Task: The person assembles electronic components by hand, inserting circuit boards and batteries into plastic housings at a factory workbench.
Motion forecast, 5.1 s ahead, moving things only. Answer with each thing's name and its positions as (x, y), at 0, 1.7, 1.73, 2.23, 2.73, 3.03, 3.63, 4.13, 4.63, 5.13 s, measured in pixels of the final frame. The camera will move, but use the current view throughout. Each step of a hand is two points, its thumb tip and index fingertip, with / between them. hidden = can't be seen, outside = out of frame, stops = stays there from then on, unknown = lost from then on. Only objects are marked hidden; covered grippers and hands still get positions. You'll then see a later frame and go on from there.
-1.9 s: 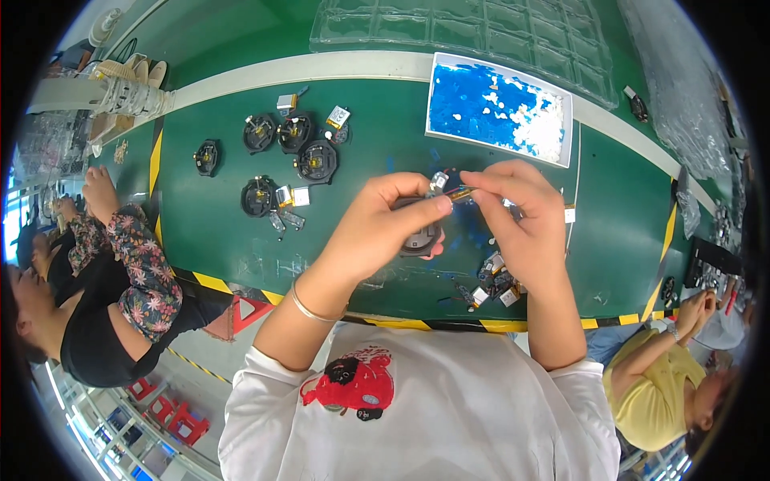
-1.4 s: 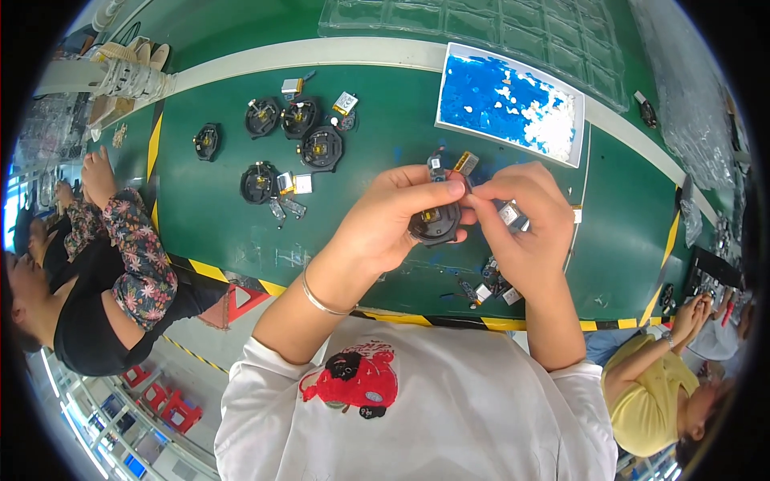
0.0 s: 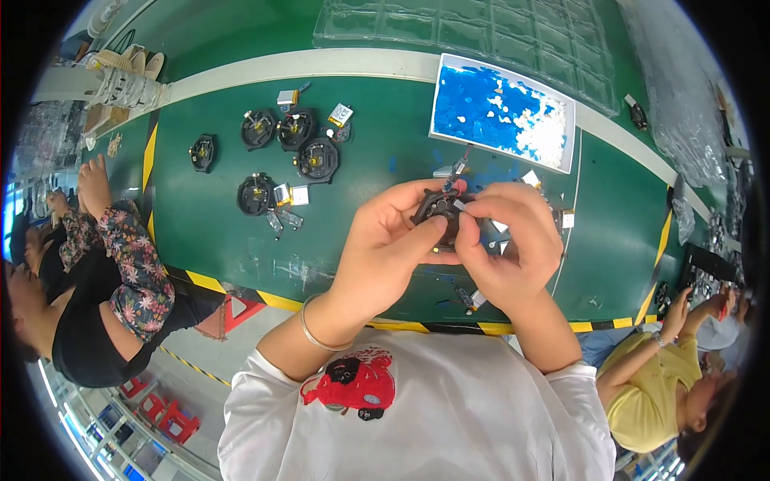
black round watch housing: (443, 219) (632, 254) stops
circuit board with silver battery: (456, 172) (644, 265) stops
black round watch housing: (255, 195) (356, 217) (352, 216) (320, 201) stops
circuit board with silver battery: (278, 207) (278, 207) (278, 207) (387, 223) (418, 256) (452, 266) (454, 246) (448, 246) (448, 242) (430, 280)
circuit board with silver battery: (297, 206) (399, 238) (402, 235) (414, 224) (442, 234) (448, 220) stops
left hand: (442, 221)/(456, 182) (374, 225)/(355, 187) (375, 224)/(357, 186) (378, 239)/(370, 228) (413, 248)/(421, 241) (447, 251)/(455, 251) (443, 247)/(452, 242) (438, 242)/(444, 238) (435, 241)/(440, 240) (438, 258)/(440, 262)
right hand: (467, 217)/(475, 205) (413, 261)/(410, 246) (413, 260)/(411, 246) (411, 255)/(407, 240) (448, 238)/(442, 220) (463, 243)/(450, 225) (459, 230)/(446, 220) (465, 224)/(464, 209) (453, 233)/(451, 226) (455, 251)/(453, 239)

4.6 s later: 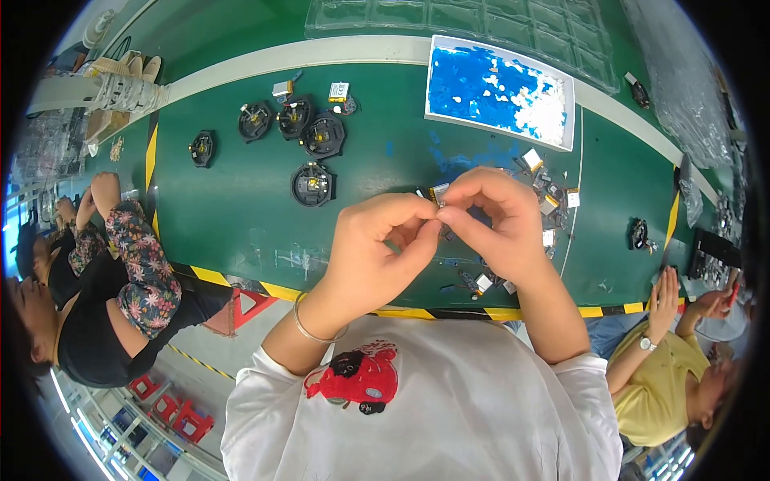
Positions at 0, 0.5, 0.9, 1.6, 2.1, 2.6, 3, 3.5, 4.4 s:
black round watch housing: (313, 184) (313, 184) (313, 184) (313, 184) (364, 202) (364, 218) (439, 200) (451, 208) (424, 209)
circuit board with silver battery: (442, 220) (424, 258) (440, 234) (420, 220) (441, 229) (486, 188) (499, 225) (495, 227) (466, 203)
left hand: (430, 221)/(435, 220) (433, 237)/(435, 242) (435, 233)/(437, 238) (398, 225)/(417, 197) (339, 206)/(326, 180) (368, 227)/(377, 201) (436, 199)/(438, 179) (443, 210)/(459, 179) (432, 194)/(441, 191)
right hand: (449, 213)/(446, 205) (451, 231)/(447, 217) (457, 223)/(457, 213) (432, 232)/(428, 217) (443, 232)/(446, 223) (495, 186)/(499, 174) (483, 213)/(491, 210) (474, 203)/(486, 200) (489, 207)/(487, 191)

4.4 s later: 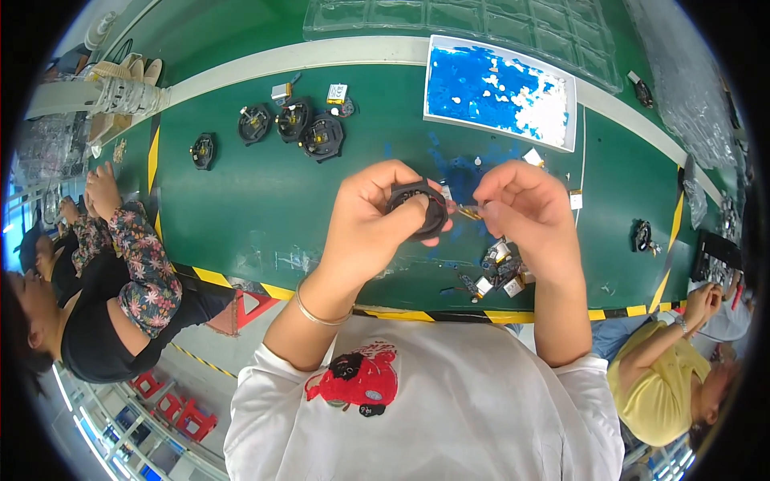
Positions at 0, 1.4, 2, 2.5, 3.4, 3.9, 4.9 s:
black round watch housing: (417, 210) (415, 247) (405, 259) (402, 236) (415, 227) (492, 250) (639, 219)
circuit board with silver battery: (461, 204) (417, 200) (420, 211) (411, 184) (438, 183) (501, 208) (649, 235)
circuit board with silver battery: (430, 200) (430, 200) (430, 200) (430, 200) (430, 200) (430, 200) (413, 212)
left hand: (426, 196)/(435, 192) (446, 204)/(451, 205) (439, 220)/(444, 215) (421, 196)/(425, 183) (423, 202)/(439, 183) (445, 228)/(448, 211) (405, 214)/(399, 182)
right hand: (484, 209)/(482, 192) (464, 222)/(465, 213) (483, 217)/(480, 211) (445, 215)/(448, 200) (458, 222)/(455, 215) (531, 223)/(533, 212) (433, 205)/(426, 195)

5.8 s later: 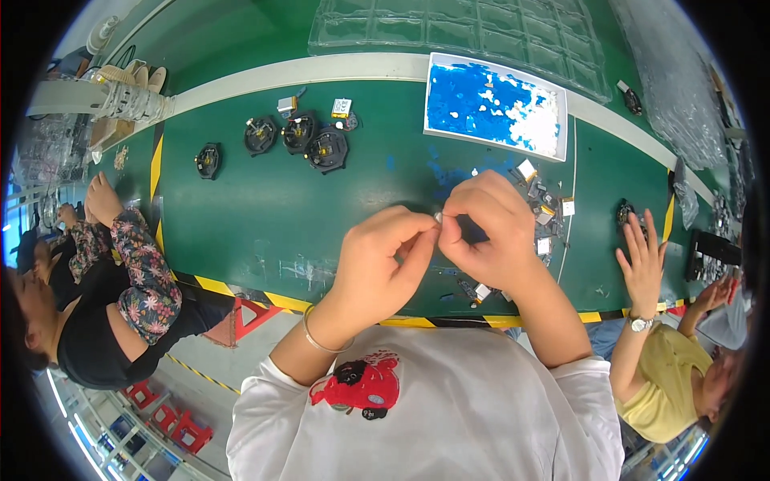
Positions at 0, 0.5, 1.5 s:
circuit board with silver battery: (436, 221) (421, 233) (474, 213)
black round watch housing: (209, 160) (209, 160) (292, 164)
left hand: (429, 233)/(433, 226) (415, 234)/(427, 224) (301, 177)/(275, 139)
right hand: (445, 218)/(450, 211) (470, 202)/(471, 187) (463, 214)/(466, 207)

